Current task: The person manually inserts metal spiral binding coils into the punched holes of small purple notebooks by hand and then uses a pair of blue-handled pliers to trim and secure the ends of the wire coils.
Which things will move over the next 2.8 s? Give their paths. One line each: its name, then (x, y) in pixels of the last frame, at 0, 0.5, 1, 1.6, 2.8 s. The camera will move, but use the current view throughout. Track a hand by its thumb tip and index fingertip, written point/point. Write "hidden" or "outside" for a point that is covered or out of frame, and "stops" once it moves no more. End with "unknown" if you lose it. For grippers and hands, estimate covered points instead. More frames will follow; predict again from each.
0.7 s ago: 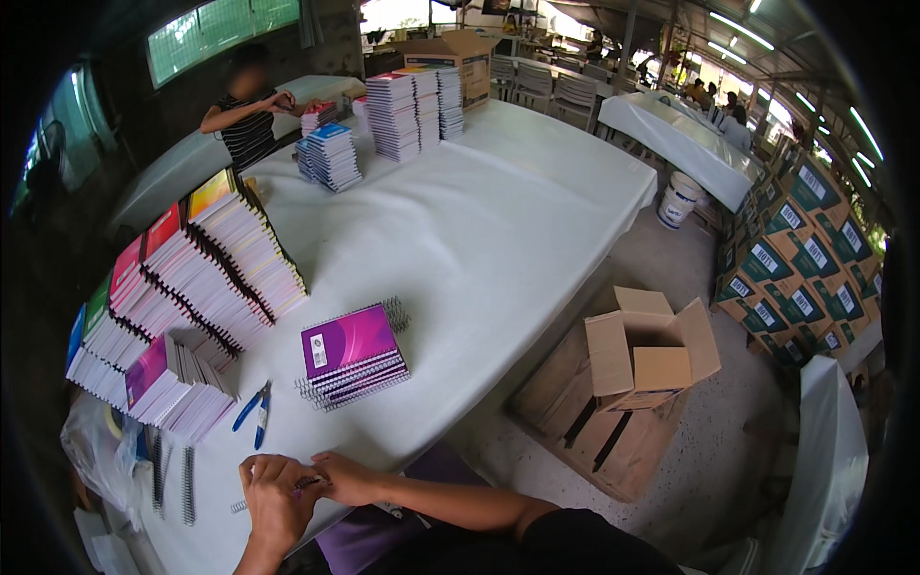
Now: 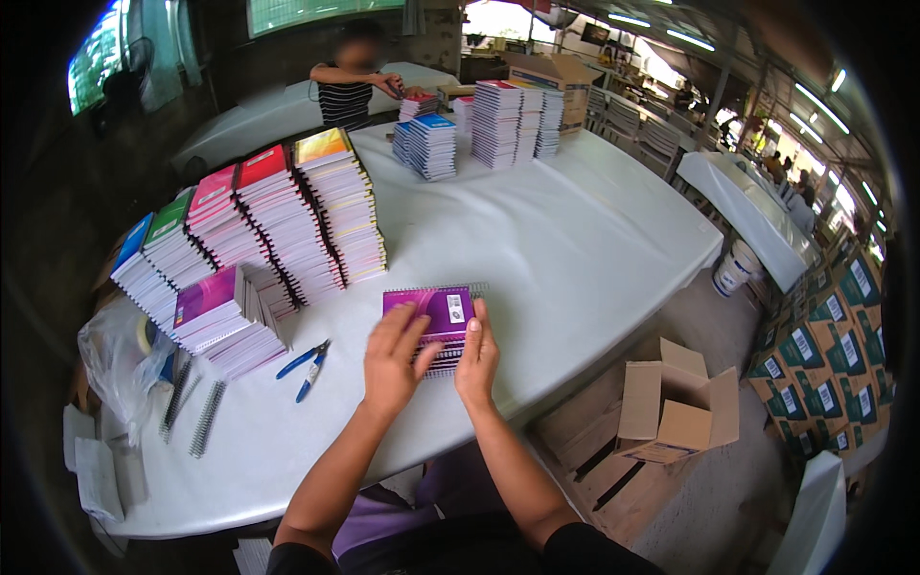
purple unbound notebook: (206, 298) (206, 298) (210, 302) (336, 427) (348, 417)
left hand: (428, 340)/(416, 320) (311, 324)/(296, 314) (219, 324)/(215, 309) (318, 444)/(302, 418) (289, 424)/(291, 430)
right hand: (473, 322)/(476, 303) (515, 317)/(520, 310) (420, 350)/(374, 382) (347, 432)/(332, 420) (361, 420)/(346, 403)

